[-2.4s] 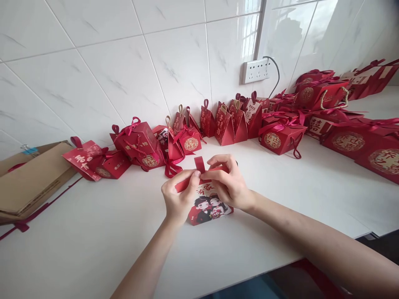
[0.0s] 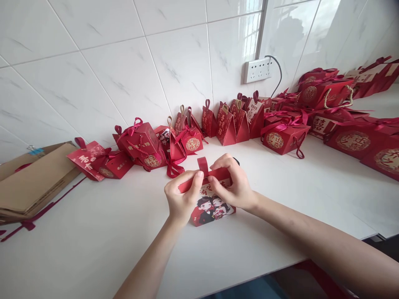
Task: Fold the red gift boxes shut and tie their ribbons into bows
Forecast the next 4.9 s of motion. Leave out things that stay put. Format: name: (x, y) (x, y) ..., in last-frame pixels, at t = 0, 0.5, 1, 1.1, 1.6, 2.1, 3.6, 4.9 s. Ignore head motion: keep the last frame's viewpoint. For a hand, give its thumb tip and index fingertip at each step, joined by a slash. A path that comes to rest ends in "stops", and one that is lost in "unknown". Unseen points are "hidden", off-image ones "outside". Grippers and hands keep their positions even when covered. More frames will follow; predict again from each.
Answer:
left hand: (199, 172)/(205, 181) (204, 178)/(204, 180) stops

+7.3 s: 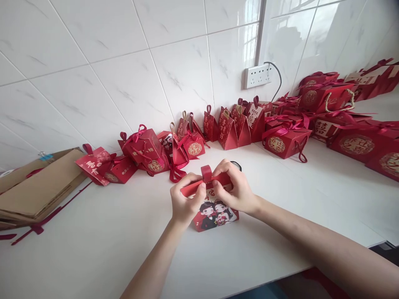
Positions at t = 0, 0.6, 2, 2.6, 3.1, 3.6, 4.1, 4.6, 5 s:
red gift box with cartoon bride and groom: (211, 206) (211, 206) (208, 195) (207, 161) (232, 170) (211, 180) (195, 167) (194, 166) (199, 165)
left hand: (204, 183)/(204, 186) (204, 183)/(203, 187) (194, 175)/(196, 178) (207, 181)/(189, 159) (224, 200)/(216, 177) (229, 204)/(186, 172) (181, 170)/(188, 165) (181, 170)/(182, 167) (180, 170)/(183, 165)
right hand: (214, 181)/(215, 181) (213, 181)/(214, 181) (214, 178)/(209, 167) (215, 163)/(215, 162) (219, 169)/(212, 165) (216, 163)/(218, 170) (217, 163)/(218, 167) (216, 163)/(219, 169) (221, 153)/(221, 160)

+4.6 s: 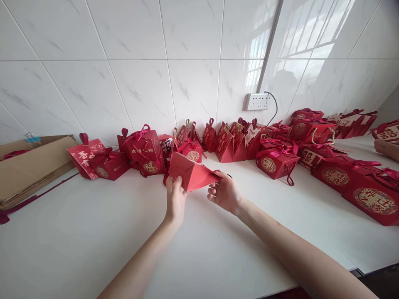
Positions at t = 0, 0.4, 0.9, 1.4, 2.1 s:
red gift box with cartoon bride and groom: (192, 173) (197, 172) (217, 185) (220, 180) (221, 188)
left hand: (180, 174)/(180, 172) (179, 174)/(182, 170) (213, 206)/(205, 179) (209, 205)/(206, 187) (215, 221)/(218, 194)
right hand: (213, 174)/(215, 180) (219, 164)/(218, 171) (231, 157)/(227, 165) (240, 154)/(239, 169) (238, 156)/(241, 170)

